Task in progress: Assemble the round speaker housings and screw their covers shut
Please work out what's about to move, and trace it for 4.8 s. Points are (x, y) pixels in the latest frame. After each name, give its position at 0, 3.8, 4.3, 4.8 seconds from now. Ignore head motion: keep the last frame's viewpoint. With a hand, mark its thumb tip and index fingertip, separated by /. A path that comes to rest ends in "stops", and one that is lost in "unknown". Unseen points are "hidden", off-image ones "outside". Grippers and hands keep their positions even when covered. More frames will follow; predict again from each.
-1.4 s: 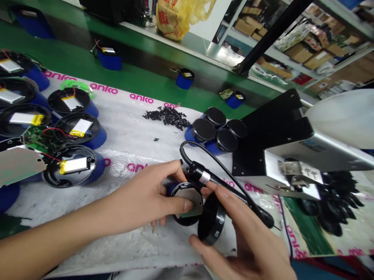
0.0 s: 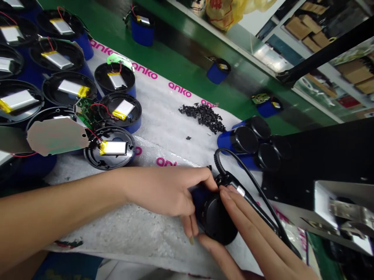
round blue speaker housing: (206, 208) (251, 222) (253, 220) (261, 224)
round black cover: (220, 219) (263, 228) (268, 231) (273, 234)
left hand: (197, 212)/(216, 199) (257, 250)/(283, 219) (272, 265)/(281, 220) (289, 268)/(289, 229)

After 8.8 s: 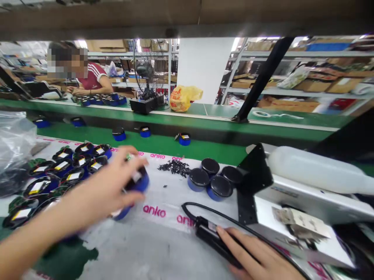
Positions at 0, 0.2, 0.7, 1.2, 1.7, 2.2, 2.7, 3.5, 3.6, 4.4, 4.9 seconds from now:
black electric screwdriver: (225, 247) (238, 250) (264, 269) stops
round blue speaker housing: (136, 180) (177, 243) (185, 253) (200, 270) (198, 262) (192, 255) (194, 257) (189, 257) (190, 257) (188, 252) (196, 256)
round green and grey circuit board: hidden hidden hidden (181, 243) (200, 242) (192, 231) (193, 231) (199, 242) (201, 249) (200, 268) (209, 270)
left hand: (140, 188)/(146, 164) (183, 272)/(188, 229) (160, 166)/(160, 163) (163, 168)/(161, 164) (193, 212)/(195, 211) (186, 219)/(186, 215) (185, 221)/(186, 214) (186, 251)/(199, 212) (186, 272)/(201, 208) (183, 279)/(204, 239) (196, 234)/(203, 234)
right hand: (231, 257)/(213, 226) (241, 258)/(224, 230) (172, 232)/(179, 211) (195, 241)/(183, 222) (213, 255)/(209, 255) (195, 242)/(194, 221) (198, 243)/(196, 225) (201, 247)/(189, 222) (202, 253)/(191, 224) (203, 278)/(195, 248) outside/(207, 243)

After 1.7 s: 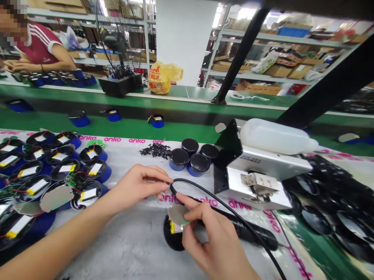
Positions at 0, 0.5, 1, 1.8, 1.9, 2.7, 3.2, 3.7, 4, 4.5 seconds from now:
round blue speaker housing: (177, 232) (172, 227) (173, 228) (169, 230) (170, 229) (169, 226) (177, 226) (179, 231) stops
round green and grey circuit board: (179, 215) (172, 207) (173, 206) (178, 215) (180, 220) (179, 236) (187, 236) (189, 242) (187, 248) (188, 245)
left hand: (172, 189)/(175, 188) (165, 197)/(166, 193) (164, 199)/(166, 192) (165, 225)/(178, 188) (166, 243)/(180, 185) (164, 249)/(184, 212) (176, 208)/(183, 207) (174, 252)/(194, 216) (176, 248)/(192, 215) (181, 218)/(188, 215)
right hand: (191, 223)/(187, 224) (175, 215)/(173, 197) (178, 216)/(175, 201) (181, 219)/(169, 199) (182, 223)/(171, 201) (182, 244)/(174, 221) (184, 246)/(185, 214) (190, 252)/(185, 223) (186, 258)/(182, 226) (188, 254)/(182, 223)

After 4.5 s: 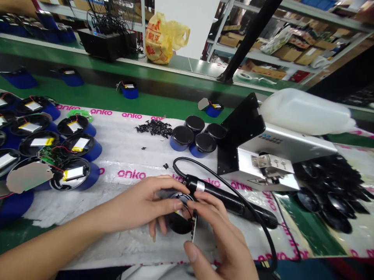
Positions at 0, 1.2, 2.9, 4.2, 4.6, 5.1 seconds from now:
round green and grey circuit board: (193, 226) (181, 213) hidden (184, 210) stops
round black cover: hidden hidden hidden (248, 239) (203, 229) (247, 254)
left hand: (186, 200)/(191, 195) (174, 234)/(192, 196) unknown
right hand: (192, 234)/(188, 205) (187, 228)/(176, 213) (343, 211)/(327, 197) (252, 259)/(230, 220) (197, 248)/(204, 200) outside/(258, 267)

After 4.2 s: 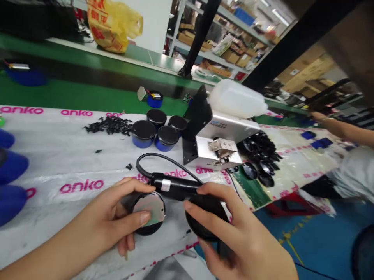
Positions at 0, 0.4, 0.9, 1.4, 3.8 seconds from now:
round blue speaker housing: (146, 213) (145, 214) (144, 213) (145, 212) (136, 213)
round black cover: (206, 217) (167, 223) (200, 236) (184, 216) hidden
left hand: (158, 210)/(154, 194) (154, 210)/(154, 194) (158, 210)/(151, 192) (155, 210)/(153, 192) (130, 212)/(142, 192)
right hand: (211, 233)/(191, 205) (164, 244)/(164, 194) (238, 279)/(209, 243) (184, 242)/(188, 199) unknown

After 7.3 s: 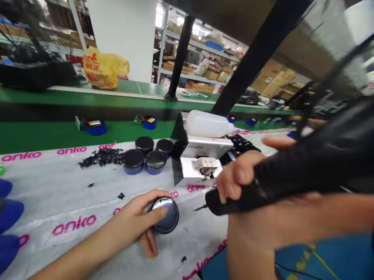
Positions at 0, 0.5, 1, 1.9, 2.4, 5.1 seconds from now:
black electric screwdriver: (295, 171) (214, 196) (214, 188) (214, 174) (195, 181) hidden
left hand: (170, 206)/(170, 200) (170, 207)/(173, 205) (168, 208)/(170, 197) (172, 249)/(175, 205) (171, 248)/(175, 210) (28, 124)/(27, 117)
right hand: outside/(258, 140) (233, 192)/(196, 173) unknown

